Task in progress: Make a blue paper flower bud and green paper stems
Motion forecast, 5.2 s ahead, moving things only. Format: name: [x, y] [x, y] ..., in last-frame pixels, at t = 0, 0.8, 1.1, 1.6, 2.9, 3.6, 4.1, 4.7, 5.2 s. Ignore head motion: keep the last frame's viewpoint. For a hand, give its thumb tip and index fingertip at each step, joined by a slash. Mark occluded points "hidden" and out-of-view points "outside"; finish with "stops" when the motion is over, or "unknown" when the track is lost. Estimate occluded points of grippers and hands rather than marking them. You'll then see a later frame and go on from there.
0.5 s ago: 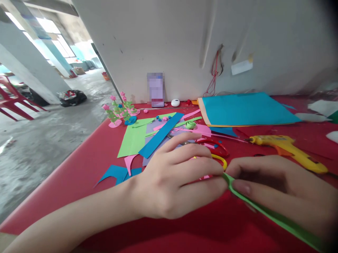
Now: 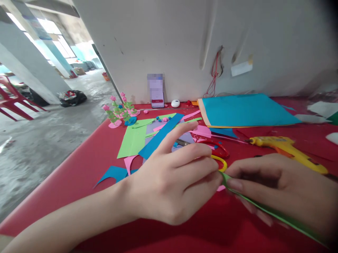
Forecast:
green paper strip: [264, 209] [232, 177] [230, 177] [235, 175] [244, 172] [237, 165] [236, 162] [248, 191] [240, 192]
left hand: [213, 175]/[208, 185] [208, 165]/[207, 175] [211, 163]/[204, 173] [210, 162]/[204, 167] [204, 154]/[200, 158] [201, 151]/[196, 155] [197, 143]/[193, 147] [212, 172]/[209, 179] [215, 173]/[214, 181]
right hand: [222, 184]/[229, 200] [226, 187]/[239, 206] [229, 185]/[240, 210] [231, 191]/[248, 214] [232, 178]/[242, 200] [238, 183]/[248, 198] unknown

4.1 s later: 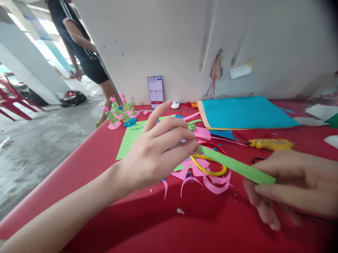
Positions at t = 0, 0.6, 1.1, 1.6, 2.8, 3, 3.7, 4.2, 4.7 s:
green paper strip: [236, 166] [247, 196] [240, 196] [248, 201] [220, 184] [218, 178] [226, 183] [227, 187] [228, 207]
left hand: [197, 146]/[192, 150] [212, 176]/[209, 183] [214, 177]/[213, 185] [214, 176]/[213, 180] [212, 175]/[208, 174] [214, 179]/[212, 176] [223, 183]/[222, 181] [225, 186]/[225, 185] [220, 179]/[210, 185]

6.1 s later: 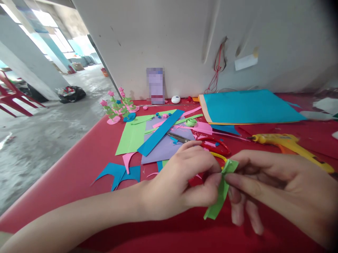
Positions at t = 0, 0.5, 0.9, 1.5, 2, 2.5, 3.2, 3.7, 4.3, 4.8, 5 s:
green paper strip: [222, 191] [225, 183] [221, 197] [224, 199] [222, 197] [224, 201] [201, 220] [227, 191] [225, 193] [224, 196] [225, 184]
left hand: [213, 178]/[210, 187] [213, 184]/[211, 194] [220, 179]/[214, 190] [224, 180]/[216, 194] [217, 172]/[215, 185] [213, 185]/[209, 191] [216, 182]/[204, 193] [214, 185]/[210, 197] [215, 179]/[211, 194] [213, 183]/[206, 193] [210, 185]/[203, 195]
right hand: [219, 188]/[224, 184] [219, 182]/[222, 193] [219, 188]/[224, 192] [220, 183]/[224, 193] [217, 186]/[223, 189] [218, 180]/[221, 195] [224, 187]/[237, 216] [233, 175]/[238, 192] [227, 187]/[247, 207] [225, 185]/[236, 207] [228, 187]/[232, 212]

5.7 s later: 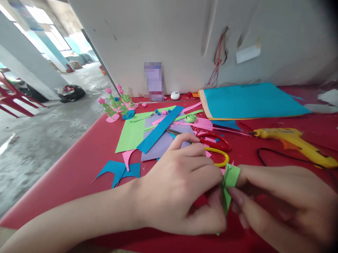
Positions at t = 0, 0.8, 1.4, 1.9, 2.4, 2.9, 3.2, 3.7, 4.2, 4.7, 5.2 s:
green paper strip: [227, 193] [224, 184] [235, 209] [235, 190] [227, 184] [230, 185] [232, 176] [204, 206] [209, 182] [227, 165] [211, 174]
left hand: [211, 187]/[207, 200] [212, 188]/[201, 198] [227, 197]/[220, 203] [236, 189]/[239, 194] [231, 184]/[231, 186] [234, 193]/[231, 195] [231, 184]/[234, 187] [220, 186]/[219, 192] [228, 163]/[248, 186] [221, 168]/[220, 191] [217, 175]/[226, 191]
right hand: [229, 188]/[253, 225] [229, 195]/[244, 220] [242, 202]/[233, 179] [233, 180]/[238, 194] unknown

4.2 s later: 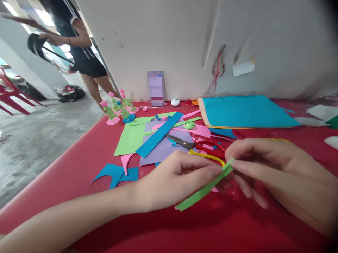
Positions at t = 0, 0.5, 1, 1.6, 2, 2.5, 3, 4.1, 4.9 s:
green paper strip: [207, 187] [224, 172] [209, 180] [210, 169] [223, 172] [208, 167] [219, 175] [209, 171] [223, 181]
left hand: [224, 170]/[241, 192] [218, 174]/[217, 196] [214, 181]/[222, 196] [209, 173]/[229, 174] [208, 170]/[235, 170] [211, 173]/[228, 170] [206, 175]/[234, 176] [219, 178]/[233, 179] [217, 181]/[228, 181]
right hand: [232, 161]/[232, 170] [226, 166]/[229, 174] [221, 186]/[231, 196] [230, 183]/[236, 191] [231, 184]/[246, 202] unknown

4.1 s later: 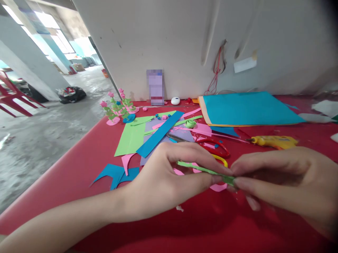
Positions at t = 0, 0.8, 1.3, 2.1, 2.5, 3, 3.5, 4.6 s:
green paper strip: [210, 171] [226, 182] [223, 180] [239, 168] [232, 174] [228, 173] [227, 172] [229, 175]
left hand: [220, 179]/[236, 180] [219, 182]/[230, 182] [221, 182]/[222, 178] [225, 179]/[221, 174] [222, 178]/[225, 181] [216, 178]/[216, 182] [218, 179]/[214, 181] [228, 180]/[231, 181]
right hand: [227, 189]/[225, 178] [229, 184]/[219, 175] [224, 184]/[218, 183] [236, 169]/[240, 167] [225, 180]/[226, 174] [223, 178]/[221, 181] unknown

